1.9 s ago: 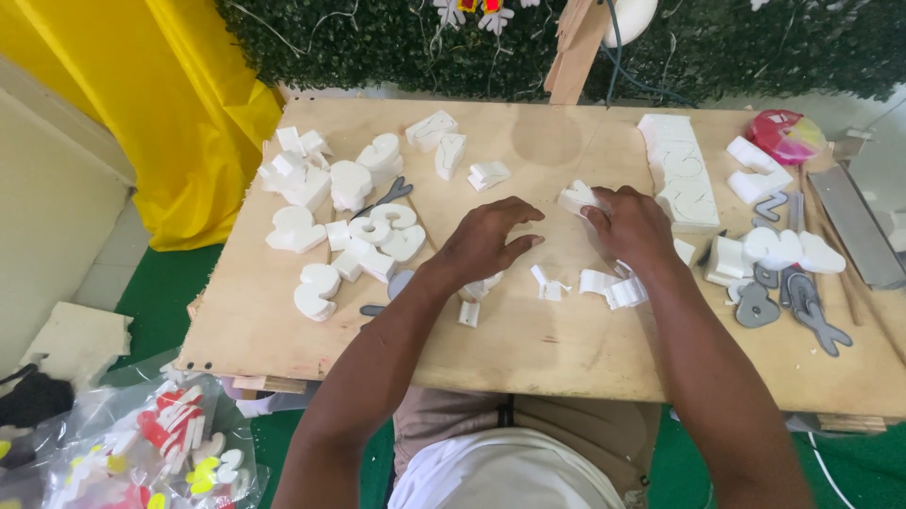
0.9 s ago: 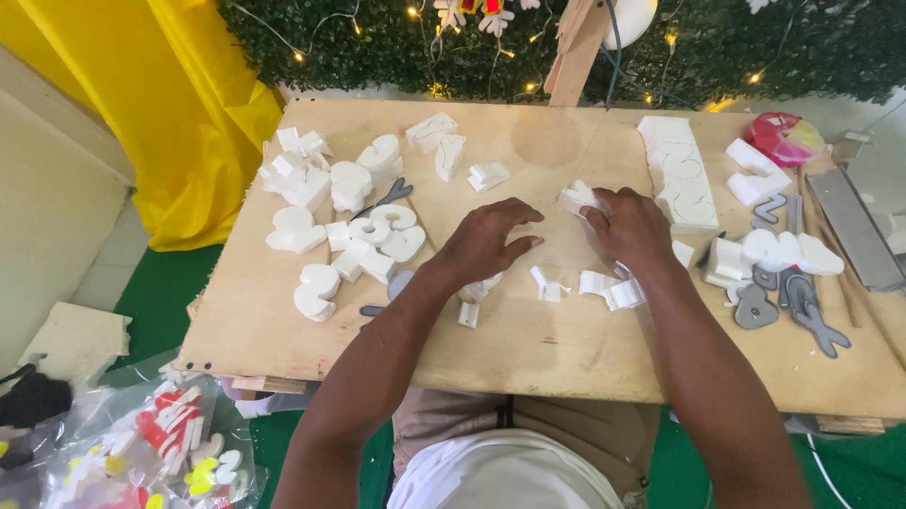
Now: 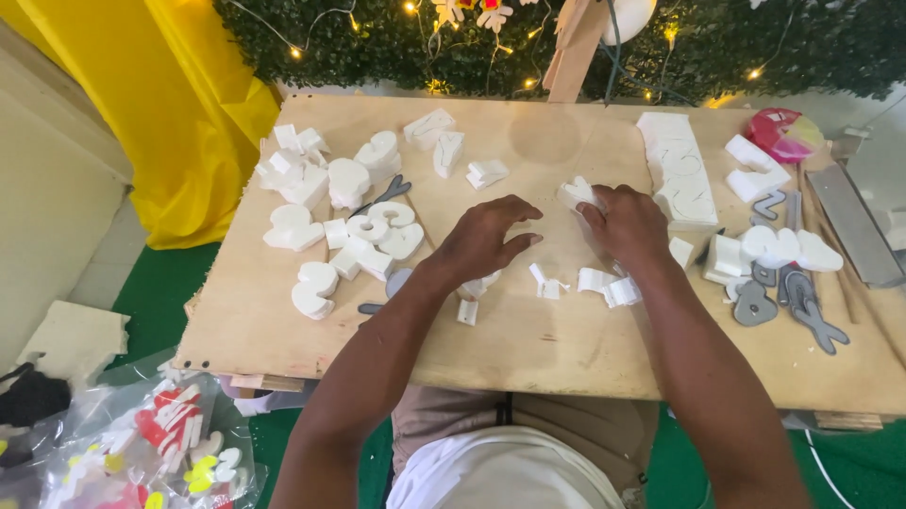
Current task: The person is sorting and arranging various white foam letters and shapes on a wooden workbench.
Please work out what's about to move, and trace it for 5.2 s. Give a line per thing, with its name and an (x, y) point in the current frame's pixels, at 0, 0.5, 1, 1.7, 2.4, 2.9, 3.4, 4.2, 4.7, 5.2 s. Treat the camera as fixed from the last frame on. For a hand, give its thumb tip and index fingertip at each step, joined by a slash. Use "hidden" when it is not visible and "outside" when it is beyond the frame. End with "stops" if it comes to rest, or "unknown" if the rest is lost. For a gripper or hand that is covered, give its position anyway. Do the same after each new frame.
white foam letter Y: (576, 194) (576, 192) (576, 193) (575, 191) (576, 191) (577, 187) (592, 205) (543, 210) (518, 175) (532, 186)
left hand: (529, 238)/(542, 217) (530, 238)/(542, 217) (530, 238)/(542, 217) (529, 238)/(542, 218) (530, 238)/(541, 218) (530, 237)/(541, 218) (527, 234)/(537, 210) (526, 228)/(526, 189) (509, 194)/(497, 159) (524, 207)/(515, 168)
right hand: (586, 205)/(596, 192) (583, 203)/(598, 190) (580, 202)/(597, 192) (577, 205)/(594, 196) (575, 204)/(592, 196) (577, 199)/(598, 191) (595, 218)/(612, 208) (575, 220)/(568, 206) (568, 220)/(557, 196) (566, 217)/(559, 199)

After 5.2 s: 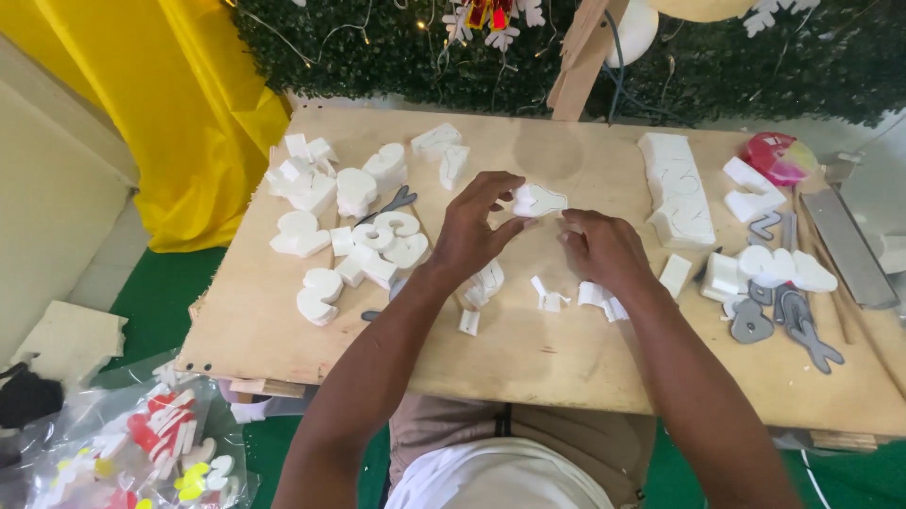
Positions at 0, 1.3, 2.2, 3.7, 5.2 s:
white foam letter Y: (538, 201) (555, 216) (564, 220) (568, 212) (582, 226)
left hand: (530, 221)/(523, 182) (542, 226)/(538, 207) (538, 222)/(546, 201) (537, 229)/(546, 202) (539, 243)/(548, 218)
right hand: (570, 232)/(564, 214) (576, 245)/(578, 221) (565, 255)/(580, 234) (577, 240)/(589, 223) (586, 253)/(599, 230)

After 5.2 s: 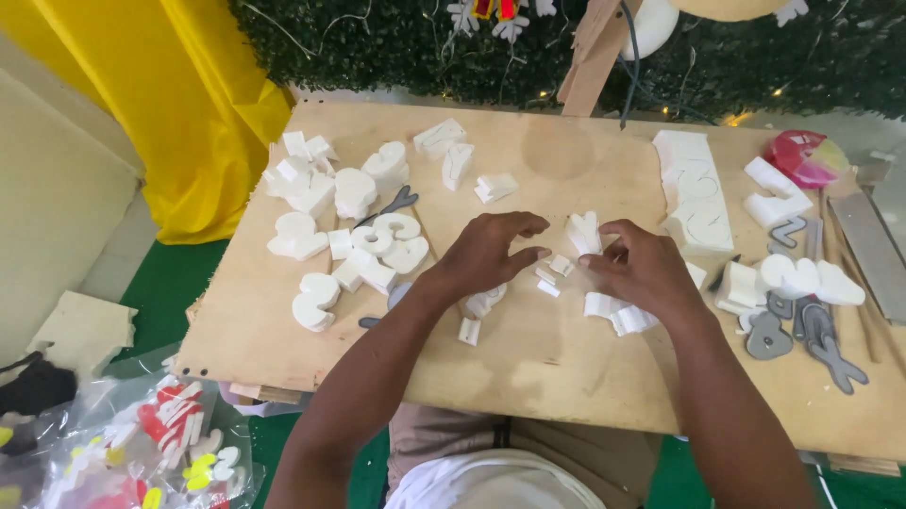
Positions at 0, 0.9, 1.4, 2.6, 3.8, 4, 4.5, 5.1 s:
left hand: (538, 252)/(548, 225) (566, 241)/(559, 226) (561, 238)/(557, 221) (559, 233)/(555, 218) stops
right hand: (588, 262)/(603, 237) (587, 265)/(587, 244) (579, 258)/(581, 237) (577, 254)/(580, 236) (580, 250)/(581, 233) stops

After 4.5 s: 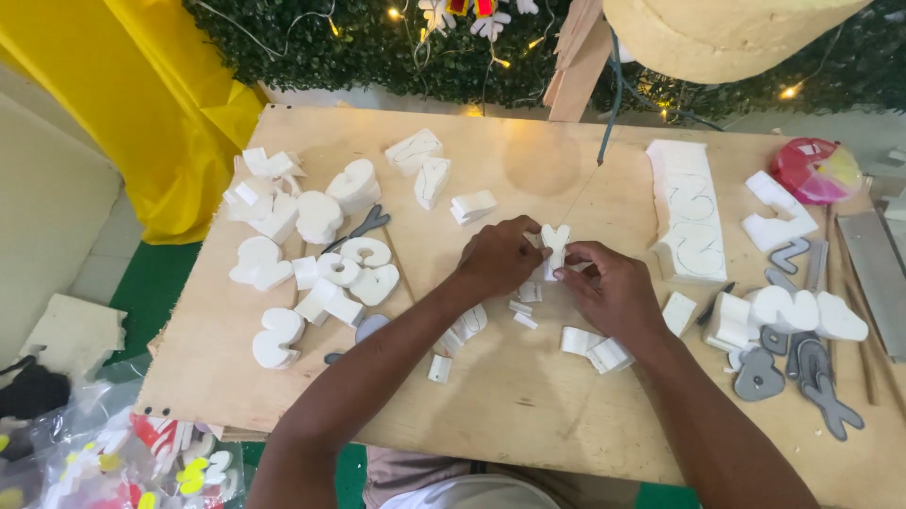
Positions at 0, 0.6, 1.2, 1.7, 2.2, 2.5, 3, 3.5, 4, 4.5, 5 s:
white foam letter Y: (555, 247) (555, 245) (555, 244) (556, 245) (557, 246) (558, 249) (562, 265) (561, 260) (557, 270) (547, 273) (557, 266)
left hand: (541, 251)/(538, 232) (539, 252)/(538, 231) (538, 250)/(537, 232) (540, 251)/(538, 232) (540, 253)/(538, 234) (543, 254)/(541, 236) (548, 270)/(545, 250) (543, 276)/(543, 242) (544, 299)/(548, 243) (529, 269)/(543, 263) (529, 282)/(530, 289)
right hand: (565, 271)/(567, 253) (565, 268)/(567, 251) (564, 270)/(567, 251) (564, 272)/(568, 252) (565, 273)/(568, 255) (567, 274)/(569, 255) (563, 292)/(573, 271) (565, 299)/(576, 266) (562, 294)/(571, 258) (558, 290)/(558, 255) (569, 281)/(573, 246)

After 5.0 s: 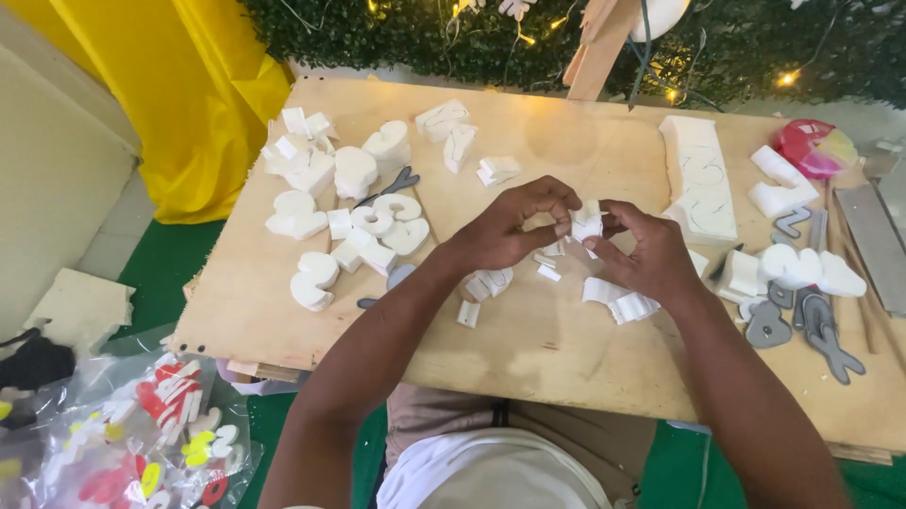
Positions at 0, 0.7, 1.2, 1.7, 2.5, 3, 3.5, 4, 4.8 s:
left hand: (565, 228)/(565, 235) (567, 246)/(572, 224) (566, 238)/(575, 218) (564, 233)/(567, 208) (550, 216)/(562, 211) (566, 234)/(576, 221) (568, 230)/(561, 215) (565, 244)/(558, 234) (548, 230)/(560, 210)
right hand: (593, 242)/(597, 211) (583, 250)/(580, 219) (589, 244)/(592, 212) (586, 239)/(596, 212) (590, 235)/(588, 207) (595, 237)/(594, 218) (593, 245)/(613, 181) (593, 240)/(599, 201) (584, 245)/(587, 211)

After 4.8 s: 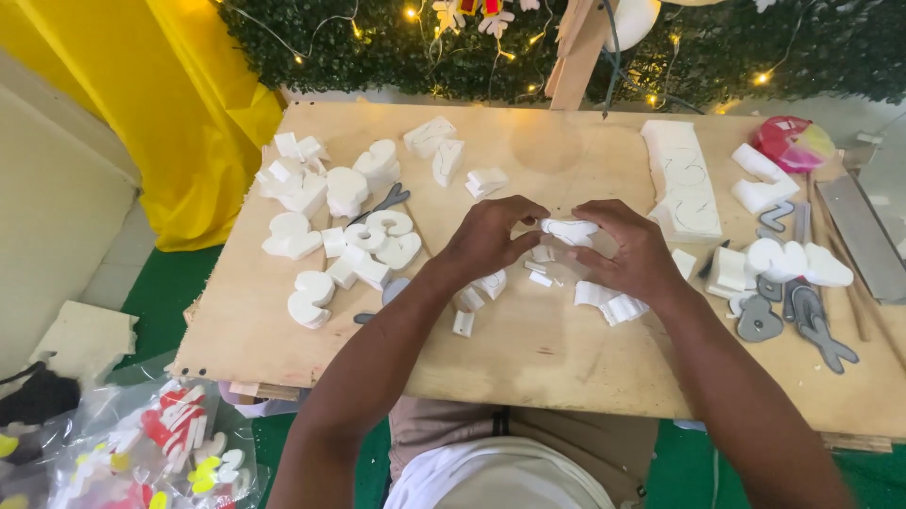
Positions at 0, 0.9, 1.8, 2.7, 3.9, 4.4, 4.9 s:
white foam letter Y: (569, 230) (577, 221) (577, 208) stops
left hand: (537, 236)/(546, 216) (529, 251)/(538, 230) stops
right hand: (573, 249)/(573, 215) (591, 226)/(585, 203) (589, 212)/(582, 191) stops

